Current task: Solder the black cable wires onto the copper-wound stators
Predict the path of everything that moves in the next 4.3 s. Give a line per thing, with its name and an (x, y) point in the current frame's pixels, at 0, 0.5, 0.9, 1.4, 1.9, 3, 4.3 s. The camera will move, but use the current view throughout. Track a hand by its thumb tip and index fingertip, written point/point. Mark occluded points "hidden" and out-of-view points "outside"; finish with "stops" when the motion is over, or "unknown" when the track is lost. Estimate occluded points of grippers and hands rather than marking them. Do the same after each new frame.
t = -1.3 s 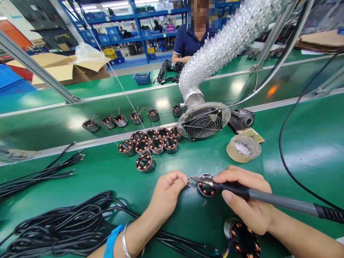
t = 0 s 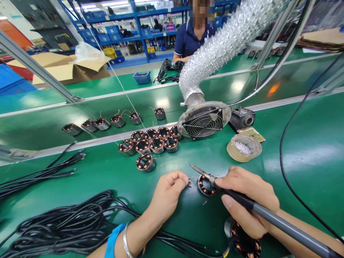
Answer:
soldering iron: (255, 208) (229, 198) (225, 197) (226, 191) (270, 199) (267, 212) (237, 205)
thin solder wire: (128, 99) (132, 96) (134, 100) (132, 106) (131, 100) (132, 105) (134, 105)
left hand: (188, 179)/(187, 187) (194, 181)/(190, 191) (195, 180)/(188, 189) (193, 180)/(186, 189) (192, 180)/(189, 191) (194, 180)/(190, 192) (196, 187)/(192, 198)
right hand: (227, 193)/(215, 183) (204, 181)/(193, 182) (201, 182)/(193, 182) (206, 179)/(199, 173) (236, 190)/(224, 180) (238, 205)/(225, 200) (211, 188)/(202, 191)

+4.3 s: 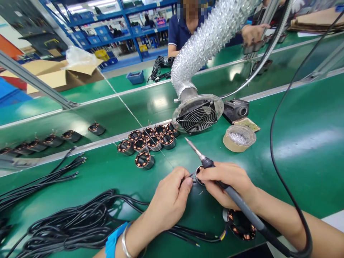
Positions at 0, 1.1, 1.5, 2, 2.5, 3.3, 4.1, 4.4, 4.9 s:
soldering iron: (230, 191) (229, 184) (236, 186) (273, 175) (271, 188) (280, 203) (254, 183) (219, 185) (221, 185)
coiled black cable: (78, 222) (81, 218) (81, 219) (80, 220) (81, 220) (82, 219) (78, 222) (80, 220) (83, 217)
thin solder wire: (125, 105) (127, 106) (128, 105) (127, 106) (128, 108) (129, 108) (129, 103) (132, 100) (124, 110)
left hand: (192, 178)/(189, 189) (197, 173)/(189, 191) (197, 174)/(191, 189) (196, 176)/(191, 190) (197, 176)/(191, 191) (200, 175)/(192, 191) (197, 174)/(193, 182) (198, 176)/(194, 181) (194, 173)/(190, 180)
right hand: (206, 178)/(197, 181) (206, 173)/(202, 167) (213, 175)/(205, 169) (239, 177)/(230, 173) (241, 189)/(227, 184) (248, 197)/(231, 192) (227, 169)/(222, 166) (203, 177)/(193, 173) (204, 176)/(196, 173)

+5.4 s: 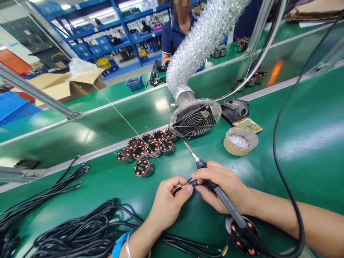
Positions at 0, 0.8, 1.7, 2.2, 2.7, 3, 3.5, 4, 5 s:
soldering iron: (221, 193) (220, 190) hidden hidden (204, 154) (146, 114) (157, 110) (152, 106) (134, 102)
copper-wound stator: (203, 182) (204, 182) hidden hidden (163, 168) (116, 120) (145, 113) (142, 113) (121, 114)
copper-wound stator: (243, 234) (243, 234) (243, 234) (215, 227) (163, 214) (107, 136) (142, 117) (138, 117) (112, 121)
coiled black cable: (83, 231) (80, 233) (82, 247) (66, 249) outside outside (104, 106) (104, 106) (79, 122)
coiled black cable: hidden hidden (106, 251) (80, 249) outside outside (103, 111) (103, 111) (73, 126)
thin solder wire: (124, 118) (127, 114) (72, 156) (72, 156) (82, 141) (84, 137) (88, 131) hidden hidden
left hand: (194, 184)/(192, 192) (189, 181)/(186, 193) (97, 237)/(116, 218) outside/(72, 241) unknown
right hand: (201, 185)/(194, 180) (201, 185)/(193, 173) unknown

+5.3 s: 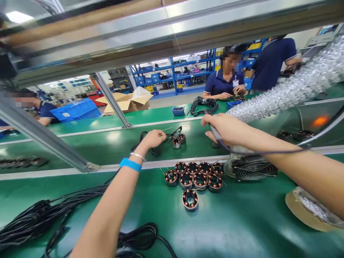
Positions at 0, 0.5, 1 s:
soldering iron: (216, 134) outside outside
pair of copper-wound stators: hidden (173, 177) (192, 214)
thin solder wire: (172, 129) (188, 136) (188, 136)
left hand: (168, 137)/(166, 137) (174, 175)/(177, 169) (179, 219)/(185, 211)
right hand: (207, 133)/(202, 124) (292, 251)/(285, 252) outside

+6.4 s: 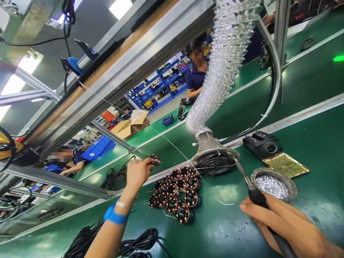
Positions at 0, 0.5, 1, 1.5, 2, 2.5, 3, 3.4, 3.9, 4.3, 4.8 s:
soldering iron: hidden (273, 243) outside outside (253, 256) (251, 257) (253, 257) outside (260, 257) outside (237, 249)
coiled black cable: (140, 242) (140, 242) (140, 242) (140, 242) (140, 242) (140, 242) (140, 242) (140, 242) (133, 245) (132, 249) (134, 247)
copper-wound stator: (154, 161) (232, 220) (225, 224) (234, 247) (235, 247) (236, 248) (237, 246) (241, 250) (242, 240) stops
copper-wound stator: hidden (213, 213) (208, 202) stops
thin solder wire: (172, 145) (172, 145) (164, 148) (156, 152) (163, 163) (172, 156) (162, 164) (153, 141) (156, 164) (158, 151) (150, 159)
left hand: (153, 165)/(154, 161) (221, 224)/(225, 221) (231, 257)/(239, 257) (212, 220)/(219, 228) (221, 240)/(218, 247) (216, 244)/(212, 257) outside outside outside (216, 252)/outside (210, 235)/(217, 245)

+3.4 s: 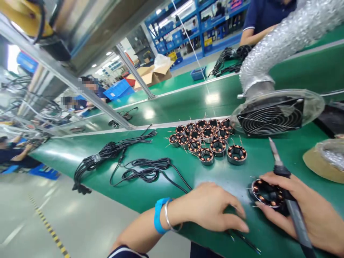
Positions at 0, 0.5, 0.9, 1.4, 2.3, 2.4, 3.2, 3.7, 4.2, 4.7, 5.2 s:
soldering iron: (293, 208) (299, 204) (324, 213) (283, 189) (296, 197) (292, 197) (296, 192) outside outside outside outside
copper-wound stator: (268, 194) (275, 188) stops
thin solder wire: (199, 64) (195, 95) (205, 77) (194, 81) (175, 95) (175, 95) (198, 94) (204, 97) stops
left hand: (252, 228)/(246, 221) (233, 210)/(230, 210) (245, 185)/(241, 193) (247, 172)/(244, 182) (245, 178)/(239, 184) (246, 178)/(239, 184) (247, 170)/(242, 176) (249, 170)/(245, 178) (250, 171)/(246, 179) stops
right hand: (264, 199)/(263, 178) (275, 197)/(272, 176) (277, 195)/(276, 183) (253, 179)/(254, 166) (264, 175)/(255, 165) (264, 177)/(256, 169) (276, 174)/(264, 163) (334, 189)/(322, 180) (324, 187)/(312, 180) (319, 210)/(301, 195) (330, 218)/(309, 198)

